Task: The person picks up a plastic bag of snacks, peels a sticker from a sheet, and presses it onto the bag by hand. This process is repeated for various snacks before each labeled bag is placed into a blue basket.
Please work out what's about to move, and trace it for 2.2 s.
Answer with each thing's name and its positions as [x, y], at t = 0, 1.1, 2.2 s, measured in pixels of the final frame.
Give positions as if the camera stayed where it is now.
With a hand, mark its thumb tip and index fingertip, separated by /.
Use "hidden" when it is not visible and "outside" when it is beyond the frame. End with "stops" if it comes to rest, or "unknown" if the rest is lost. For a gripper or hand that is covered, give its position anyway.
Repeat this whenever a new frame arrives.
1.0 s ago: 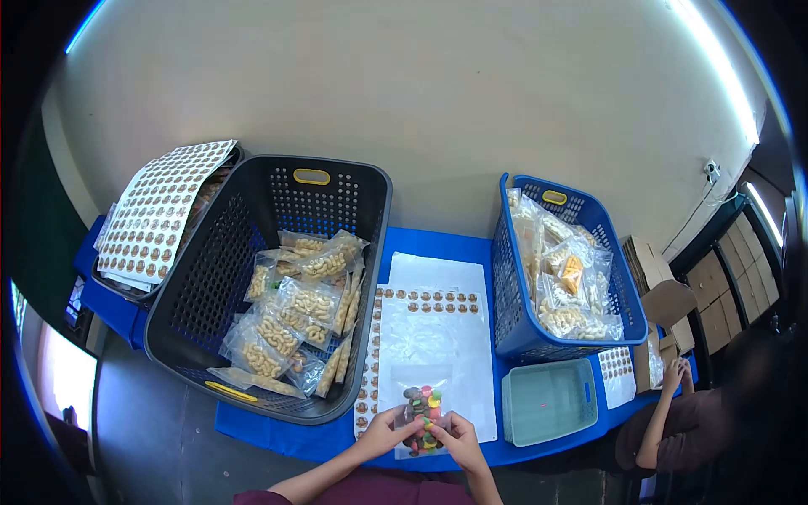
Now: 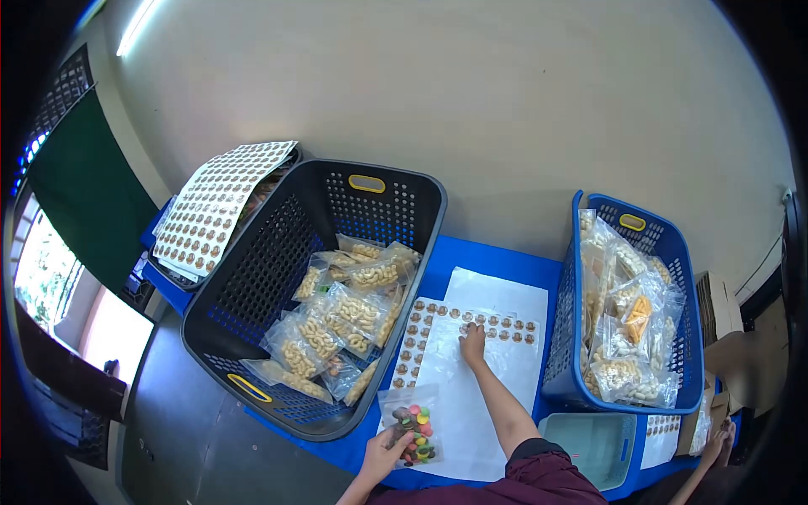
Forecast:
clear plastic bag of colorful candies: [412, 428] [390, 456] [381, 449]
small round brown sticker: [477, 330] [428, 459] [428, 459]
left hand: [411, 435]/[413, 430] [386, 463]/[389, 457] [375, 457]/[377, 448]
right hand: [461, 339]/[469, 327] [461, 345]/[478, 330] [468, 355]/[470, 338]

